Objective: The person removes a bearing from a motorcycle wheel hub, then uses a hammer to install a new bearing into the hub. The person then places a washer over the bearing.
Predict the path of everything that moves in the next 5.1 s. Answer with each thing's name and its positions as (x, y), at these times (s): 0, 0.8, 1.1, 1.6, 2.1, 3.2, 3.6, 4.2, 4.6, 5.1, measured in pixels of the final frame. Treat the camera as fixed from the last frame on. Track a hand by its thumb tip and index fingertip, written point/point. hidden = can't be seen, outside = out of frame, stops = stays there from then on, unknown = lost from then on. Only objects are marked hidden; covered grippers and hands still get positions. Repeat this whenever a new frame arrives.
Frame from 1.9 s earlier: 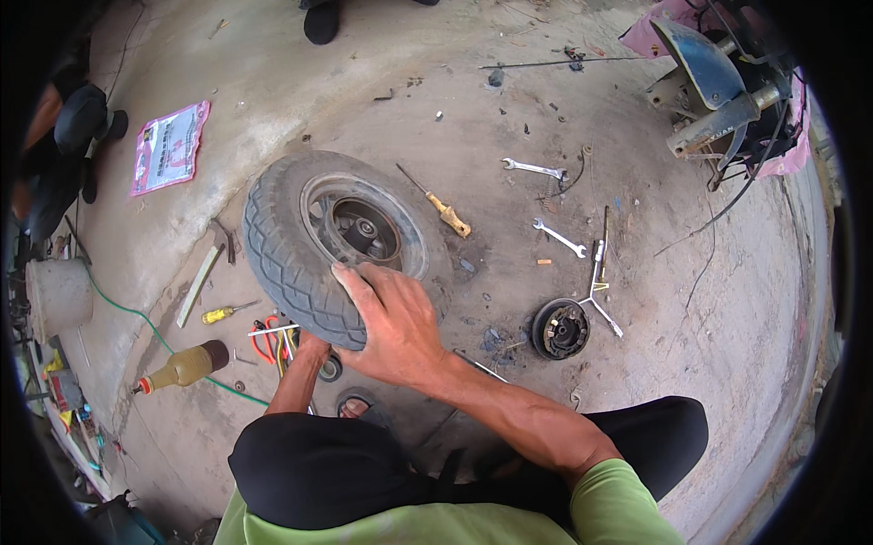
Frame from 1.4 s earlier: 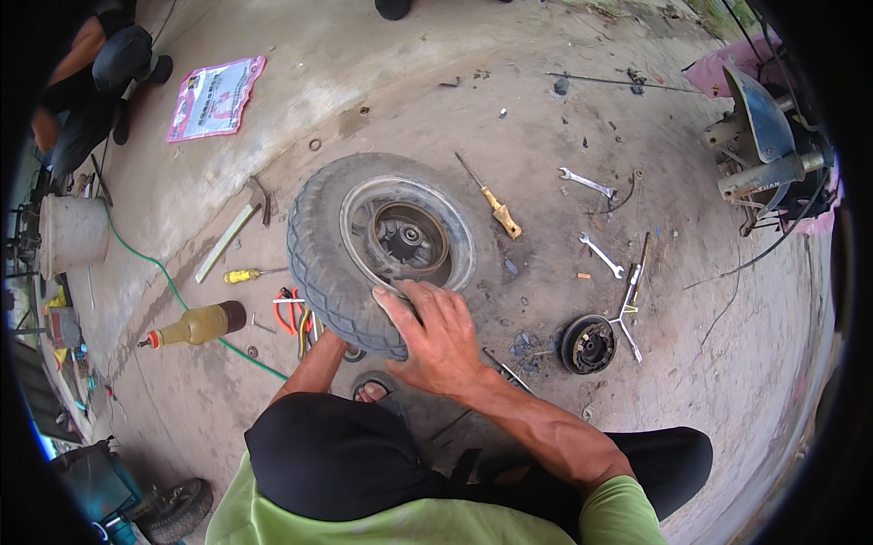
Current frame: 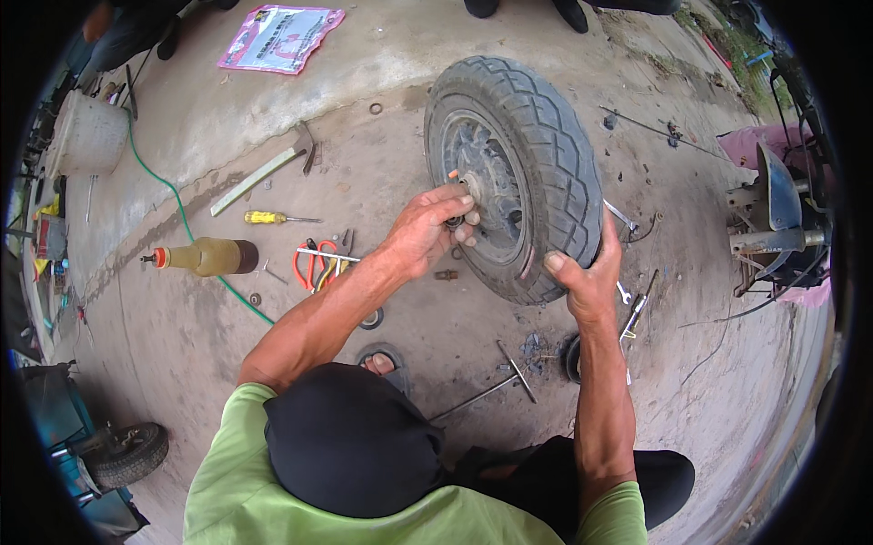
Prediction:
motorcycle wheel with tire: (513, 180) (528, 183) (526, 182) (530, 182) stops
small round ball bearing: (454, 219) (452, 222) (447, 221) (437, 220) (439, 218) (460, 203) (486, 193) (490, 190) stops
left hand: (464, 198)/(471, 205) (474, 225)/(479, 201) (484, 236)/(485, 207) (412, 186)/(452, 198) (441, 225)/(454, 206) (449, 203)/(455, 202) (485, 207)/(476, 193) (488, 207)/(483, 194) (492, 202)/(486, 189) (493, 199)/(486, 188)
right hand: (549, 256)/(578, 188) (597, 246)/(605, 199) (593, 246)/(599, 200) (595, 243)/(605, 198) (597, 240)/(605, 199) (591, 241)/(601, 197) (590, 241)/(598, 197) (592, 241)/(604, 200) stops

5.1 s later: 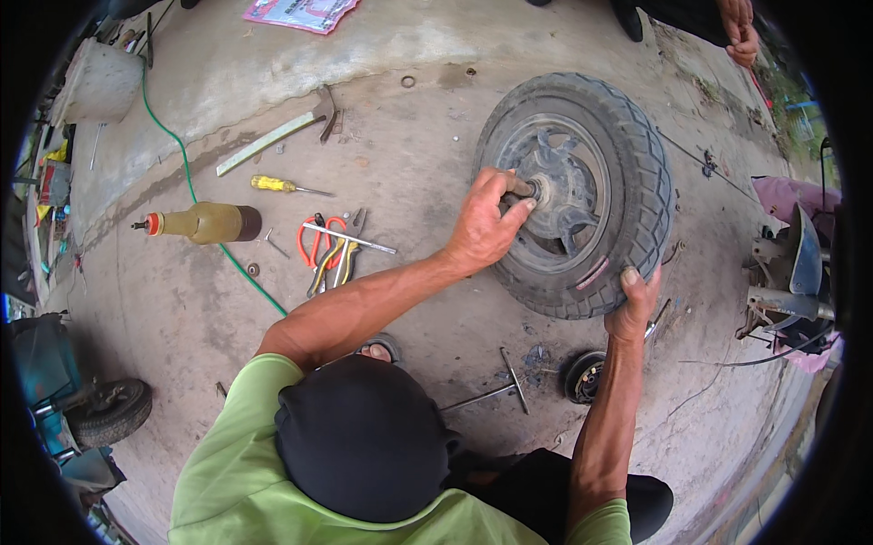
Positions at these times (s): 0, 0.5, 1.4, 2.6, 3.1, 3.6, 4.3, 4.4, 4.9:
motorcycle wheel with tire: (574, 195) (573, 195) (575, 196) (576, 196) (575, 196) (575, 195) (472, 206) (456, 200) (450, 210)
left hand: (528, 204)/(522, 191) (529, 209)/(523, 193) (528, 206)/(525, 194) (532, 233)/(534, 192) (533, 239)/(534, 193) (530, 217)/(531, 193) (462, 186)/(493, 188) (456, 183)/(487, 185) (457, 177)/(482, 182)
right hand: (630, 272)/(642, 228) (630, 273)/(642, 228) (628, 272)/(642, 227) (636, 273)/(643, 228) (634, 272)/(642, 227) (631, 272)/(643, 227) (478, 334)/(528, 234) (463, 334)/(472, 250) (442, 319)/(414, 244)

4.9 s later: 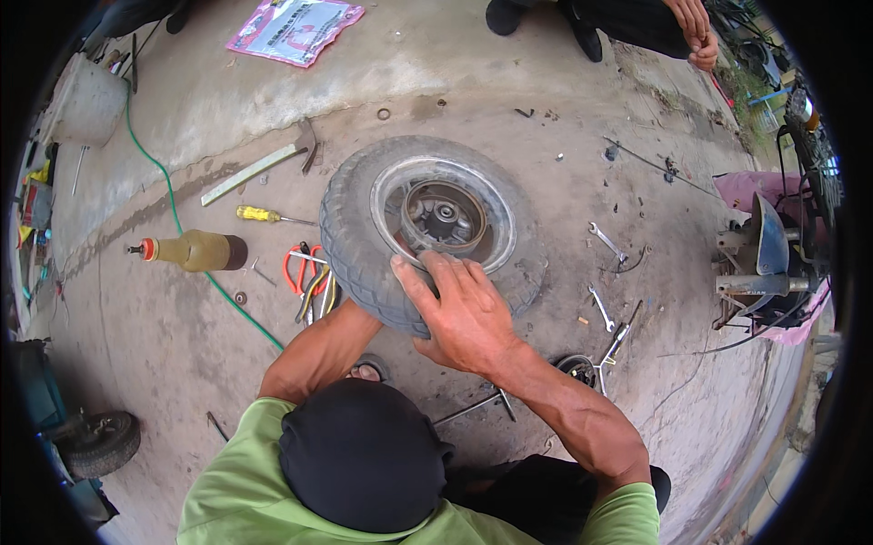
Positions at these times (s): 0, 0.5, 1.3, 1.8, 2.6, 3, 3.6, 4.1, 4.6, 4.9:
motorcycle wheel with tire: (432, 232) (418, 234) (522, 223) (546, 234) (512, 240) (497, 238) (503, 257) (456, 259) (453, 254) (463, 255)
small round ball bearing: hidden hidden (388, 274) hidden hidden (409, 331) (378, 314) (352, 315) (350, 316) hidden
short rusty metal spacer: (444, 292) (444, 292) (444, 292) (439, 292) (438, 337) (441, 345) (441, 345) (451, 356) (443, 362) (433, 389)
left hand: (435, 203)/(458, 206) (402, 232)/(422, 234) (398, 242)/(408, 254) (438, 294)/(430, 283) (436, 345)/(433, 332) (400, 304)/(425, 324) (358, 263)/(390, 279) (343, 277)/(364, 288) (347, 277)/(359, 296) (358, 289)/(363, 311)
right hand: (430, 332)/(403, 262) (422, 345)/(402, 267) (584, 267)/(585, 210) (626, 253)/(614, 234) (599, 270)/(573, 252) (552, 276)/(536, 260) (489, 312)/(494, 288) (431, 360)/(433, 355) (432, 376)/(442, 369) (431, 398)/(430, 393)

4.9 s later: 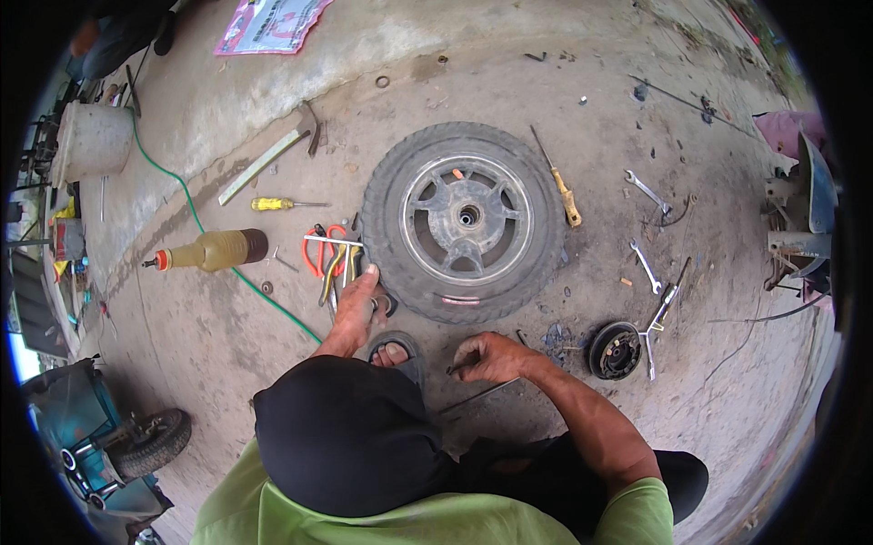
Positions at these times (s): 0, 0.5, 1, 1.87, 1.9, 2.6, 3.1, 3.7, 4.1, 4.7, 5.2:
claw hammer with pale handle: (271, 153) (271, 153) (271, 153) (271, 153) (271, 153) (271, 153) (271, 153) (271, 153) (271, 153) (272, 157) (325, 113)
short rusty metal spacer: (461, 365) (470, 346) (479, 332) (513, 292) (512, 295) (532, 287) (530, 281) (532, 281) (530, 280) stops
metal ring washer: hidden hidden hidden (500, 269) (499, 271) (522, 260) (520, 256) (521, 257) (514, 267) (507, 269) (506, 270)
left hand: (373, 268)/(382, 289) (383, 277)/(382, 288) (404, 287)/(401, 286) (474, 254)/(471, 222) (477, 255)/(473, 223) (435, 234)/(441, 225) (466, 253)/(468, 213) (472, 250)/(473, 211) (401, 203)/(393, 177) (281, 157)/(276, 142) (333, 111)/(329, 114)
right hand: (458, 376)/(459, 370) (455, 331)/(443, 332) (455, 310)/(447, 319) (499, 265)/(503, 273) (499, 267)/(502, 274) (523, 259)/(524, 263) (520, 254)/(521, 260) (520, 255)/(522, 261) (510, 266)/(516, 268) (504, 271)/(511, 270) (502, 272)/(510, 270)

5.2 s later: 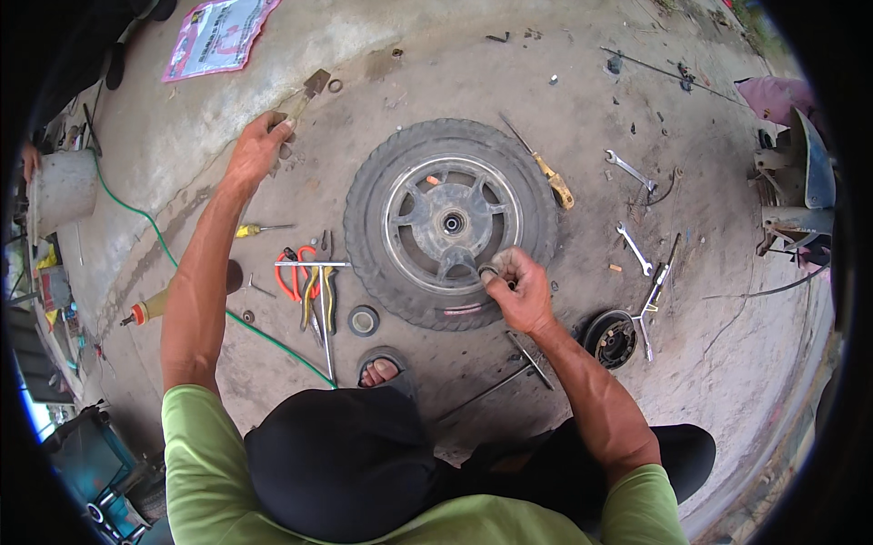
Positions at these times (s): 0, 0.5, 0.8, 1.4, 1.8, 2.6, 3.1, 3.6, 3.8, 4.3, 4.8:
claw hammer with pale handle: (280, 128) (365, 236) (365, 237) (367, 254) (368, 257) (412, 180) (417, 179) (402, 188) (391, 214) (384, 286) (389, 283)
metal ring washer: (488, 274) (483, 274) (483, 276) (484, 277) (484, 276) (480, 275) (478, 275) (478, 275) (484, 268) (508, 247) (509, 247)
left hand: (288, 126)/(285, 127) (383, 214)/(382, 225) (381, 215)/(377, 225) (382, 233)/(379, 243) (384, 237)/(379, 249) (425, 174)/(391, 175) (430, 175)/(396, 175) (419, 187)/(388, 184) (401, 219)/(386, 212) (396, 303)/(404, 270) (406, 302)/(412, 271)
right hand: (485, 277)/(493, 273) (481, 278)/(492, 274) (480, 278)/(492, 274) (480, 279)/(492, 275) (480, 279)/(493, 276) (477, 278)/(490, 272) (475, 278)/(488, 272) (475, 278)/(488, 271) (483, 268)/(491, 265) (506, 245)/(508, 249) (506, 246)/(508, 250)

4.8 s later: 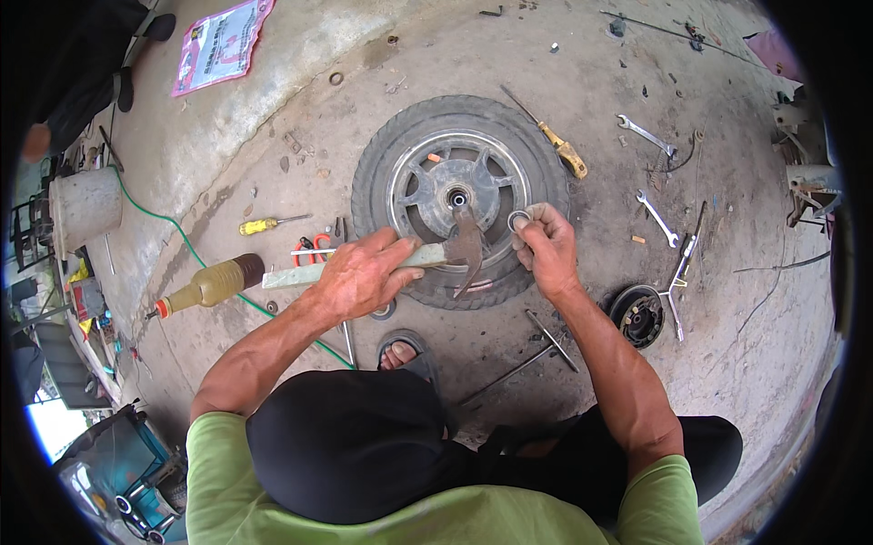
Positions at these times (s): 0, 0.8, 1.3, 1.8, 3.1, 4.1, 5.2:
claw hammer with pale handle: (391, 263) (415, 280) (396, 266) (347, 268) (420, 257) (416, 251) (395, 233)
metal ring washer: (518, 221) (540, 210) (542, 208) (512, 226) (510, 220) stops
left hand: (414, 282)/(418, 250) (442, 288)/(445, 253) (436, 273)/(432, 243) (363, 264)/(363, 263) (421, 224)/(425, 234) (425, 221)/(418, 234) (413, 201)/(403, 215)
right hand: (515, 220)/(519, 224) (540, 209)/(539, 215) (544, 204)/(543, 212) (511, 227)/(517, 226) (503, 225)/(516, 219) stops

